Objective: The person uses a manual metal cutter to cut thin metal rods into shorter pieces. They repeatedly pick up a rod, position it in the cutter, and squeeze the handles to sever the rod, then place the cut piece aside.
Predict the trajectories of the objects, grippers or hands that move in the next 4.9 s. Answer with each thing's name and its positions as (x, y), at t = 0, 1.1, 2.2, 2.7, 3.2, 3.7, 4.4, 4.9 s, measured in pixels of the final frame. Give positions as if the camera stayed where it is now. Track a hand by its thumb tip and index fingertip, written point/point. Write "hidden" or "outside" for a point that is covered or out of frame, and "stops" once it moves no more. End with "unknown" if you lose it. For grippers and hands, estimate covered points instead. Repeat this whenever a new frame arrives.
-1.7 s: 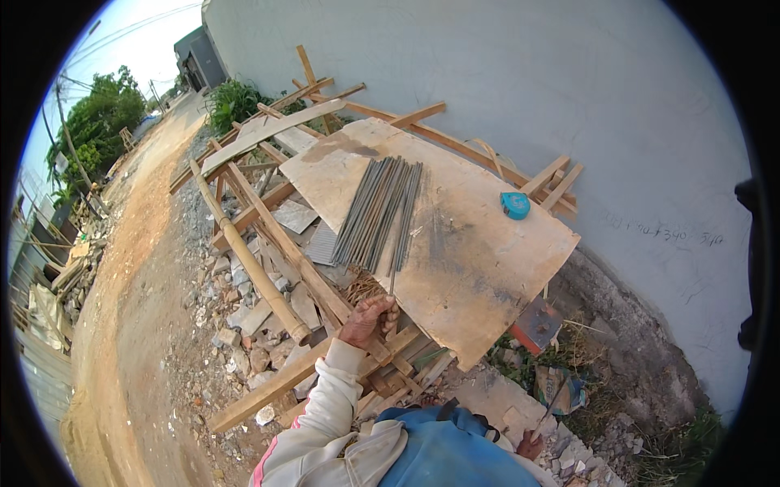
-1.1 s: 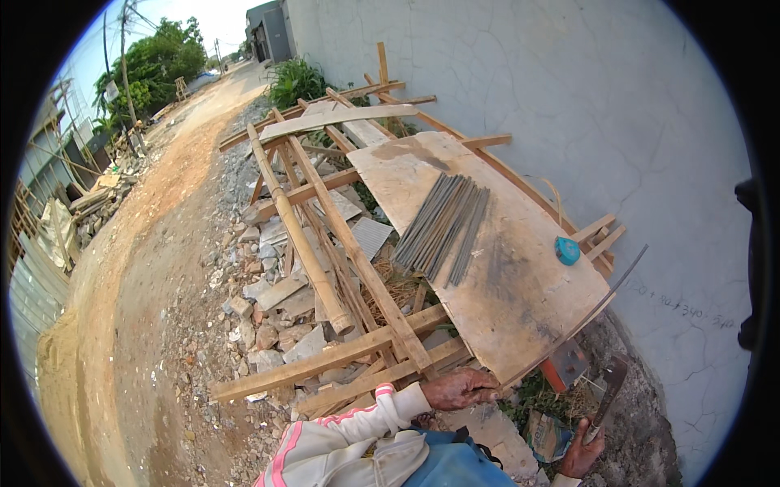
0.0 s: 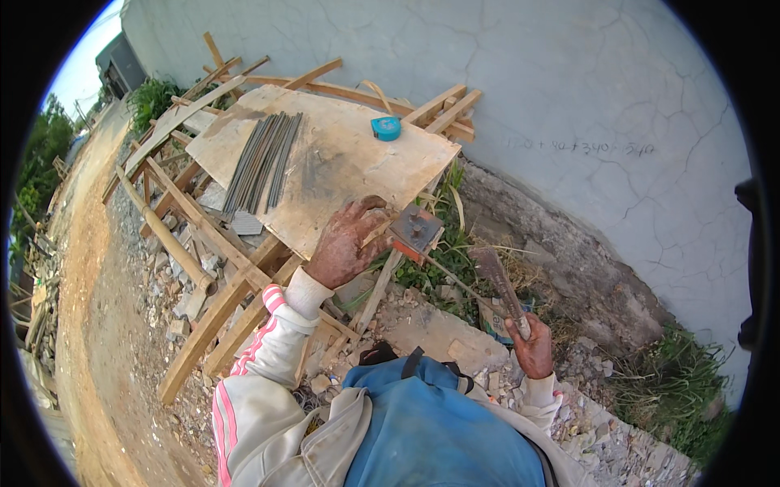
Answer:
thin steel rod: (439, 267) (426, 233) (428, 234) (432, 241) (432, 239) (431, 237) stops
long notched rebar bending wrench: (518, 317) (475, 260) (473, 264) (520, 282) (520, 260) (510, 228) (513, 244) (516, 252)
left hand: (387, 242)/(390, 224) (400, 226)/(398, 203) (399, 222)/(399, 201) (397, 222)/(396, 202) (394, 217)/(394, 198) (392, 214)/(391, 195) stops
right hand: (507, 324)/(513, 322) (465, 267)/(476, 268) (461, 269)/(470, 266) (502, 289)/(513, 289) (522, 268)/(522, 256) (512, 232)/(513, 225) (566, 252)/(578, 251) (579, 260)/(585, 261)

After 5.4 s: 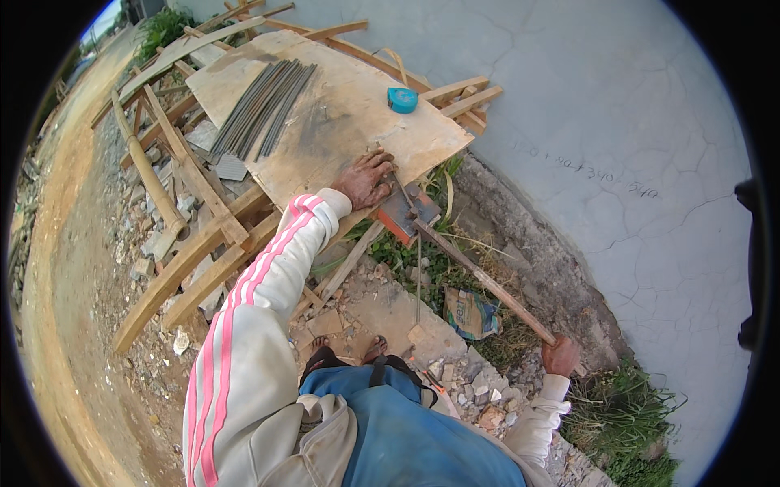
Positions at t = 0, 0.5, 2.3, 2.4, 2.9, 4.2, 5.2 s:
long notched rebar bending wrench: (497, 290) (499, 286) (455, 328) (453, 328) (437, 331) (366, 331) (510, 306)
left hand: (385, 187)/(392, 168) (429, 299)/(428, 315) (371, 288)/(357, 280) (367, 287)/(353, 279) (356, 272)/(351, 255) (341, 227)/(352, 215) (362, 243)/(369, 229)
right hand: (547, 338)/(551, 340) (546, 332)/(552, 335) (454, 400)/(467, 418) (449, 404)/(462, 422) (425, 409)/(430, 429) (320, 401)/(332, 407) (402, 349)/(407, 360)

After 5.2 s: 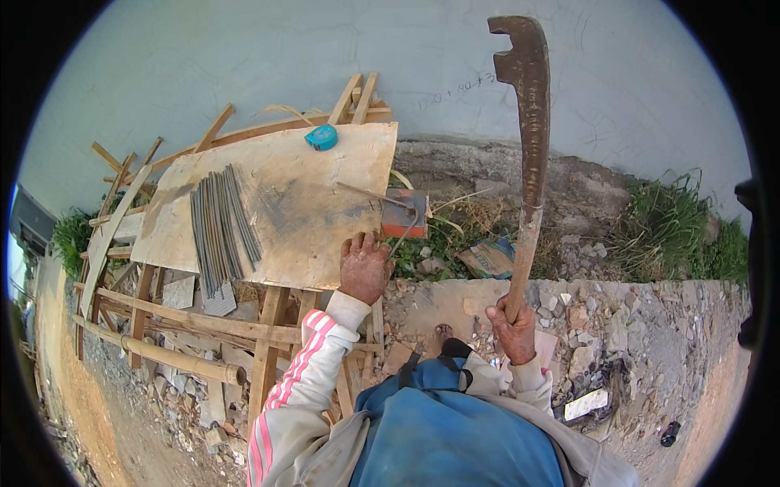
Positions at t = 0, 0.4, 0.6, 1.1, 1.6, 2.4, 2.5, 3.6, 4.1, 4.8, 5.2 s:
thin steel rod: (414, 211) (414, 200) (383, 159) (386, 182) (390, 200) (387, 210) (386, 210) (395, 210) stops
long notched rebar bending wrench: (530, 213) (499, 222) (518, 188) (425, 160) (415, 176) (412, 184) (411, 184) (440, 184) (442, 180) (476, 246) (451, 265)
left hand: (388, 264)/(385, 250) (390, 252)/(382, 249) (358, 232)/(351, 228) (378, 245)/(380, 252) (375, 268)/(364, 269) (362, 285)/(351, 290) (364, 286)/(352, 288) (375, 295)/(369, 283) stops
right hand: (487, 309)/(496, 315) (494, 263)/(497, 267) (500, 226)/(501, 232) (455, 211)/(449, 214) (451, 222)/(456, 226) (450, 232)/(455, 234) (449, 233)/(454, 236) (462, 229)/(467, 230) (462, 230)/(468, 231) (507, 283)/(520, 290) (489, 312)/(499, 322)

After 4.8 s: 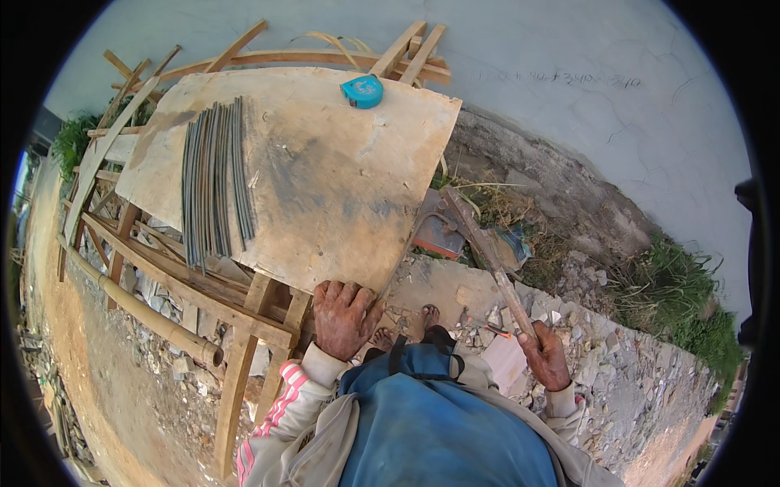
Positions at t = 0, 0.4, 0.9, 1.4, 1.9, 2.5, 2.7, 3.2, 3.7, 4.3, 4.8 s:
long notched rebar bending wrench: (502, 280) (470, 291) (465, 299) (455, 303) (484, 288) (474, 206) (467, 202) (501, 203) (525, 233) (526, 202) (526, 211)
left hand: (379, 305)/(370, 298) (382, 304)/(372, 294) (382, 301)/(373, 292) (376, 296)/(369, 287) (376, 297)/(369, 289) (373, 289)/(363, 280) (395, 253)/(389, 235) (401, 236)/(400, 222) stops
right hand: (520, 335)/(528, 342) (491, 357)/(496, 366) (485, 363)/(486, 371) (472, 366)/(471, 377) (488, 352)/(500, 347) (489, 268)/(491, 271) (486, 265)/(489, 267) (524, 257)/(528, 250) (549, 250)/(560, 248) (548, 204)/(555, 196) (550, 213)/(560, 209)

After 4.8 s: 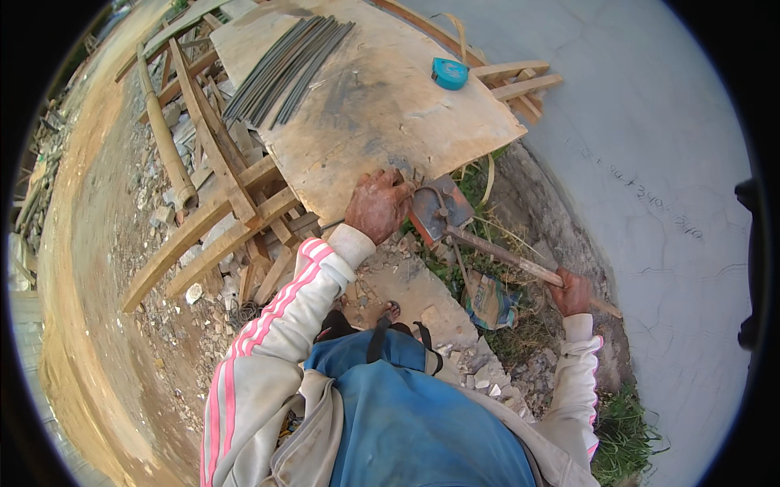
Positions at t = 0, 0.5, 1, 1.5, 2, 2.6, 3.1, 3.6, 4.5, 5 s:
thin steel rod: (435, 191) (443, 191) (450, 193) (454, 193) (446, 186) (450, 186) (457, 188) (456, 193) stops
long notched rebar bending wrench: (526, 264) (523, 285) (504, 308) (492, 310) (493, 318) (470, 333) (459, 341) (470, 337) (437, 349) (443, 340)
left hand: (404, 198)/(412, 188) (412, 196)/(418, 188) (419, 196)/(426, 184) (422, 190)/(428, 180) (414, 186)/(423, 177) (421, 184)/(427, 175) (428, 187)/(434, 178) stops
right hand: (547, 281)/(558, 284) (536, 309)/(544, 313) (502, 344)/(511, 346) (495, 391)/(502, 399) (512, 428)/(515, 443) (462, 436)/(466, 449) (435, 440)/(437, 455) (451, 444)/(454, 458) (400, 441)/(400, 458) (400, 442)/(400, 459)

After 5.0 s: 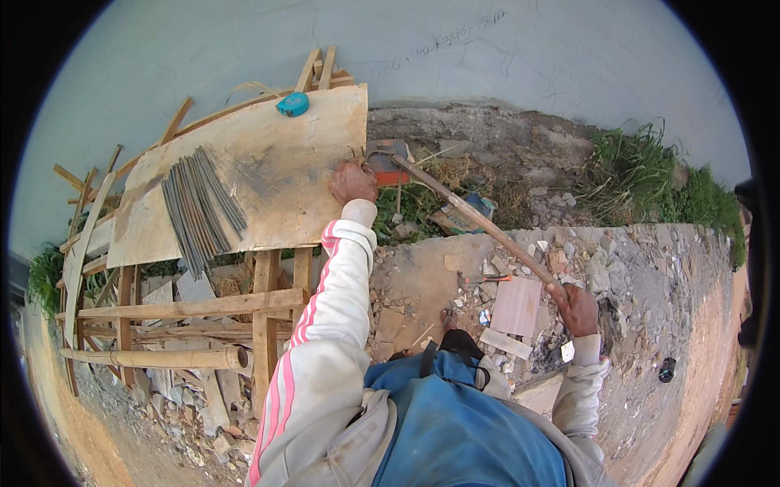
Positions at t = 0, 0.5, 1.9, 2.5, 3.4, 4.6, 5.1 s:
thin steel rod: (380, 152) (379, 152) (382, 152) (382, 151) (374, 160) (385, 142) (363, 151)
long notched rebar bending wrench: (479, 218) (465, 218) (476, 220) (471, 226) (440, 229) (420, 118) (409, 112)
left hand: (364, 167)/(361, 162) (362, 176)/(355, 170) (407, 204)/(382, 204) (401, 198)/(378, 197) (389, 190)/(372, 187) (387, 164)/(384, 153) (354, 171)/(353, 165)
right hand: (549, 287)/(564, 303) (532, 288)/(543, 304) (534, 288)/(546, 305) (527, 299)/(539, 315) (499, 278)/(508, 279) (445, 185)/(432, 190) (430, 172)/(426, 177)

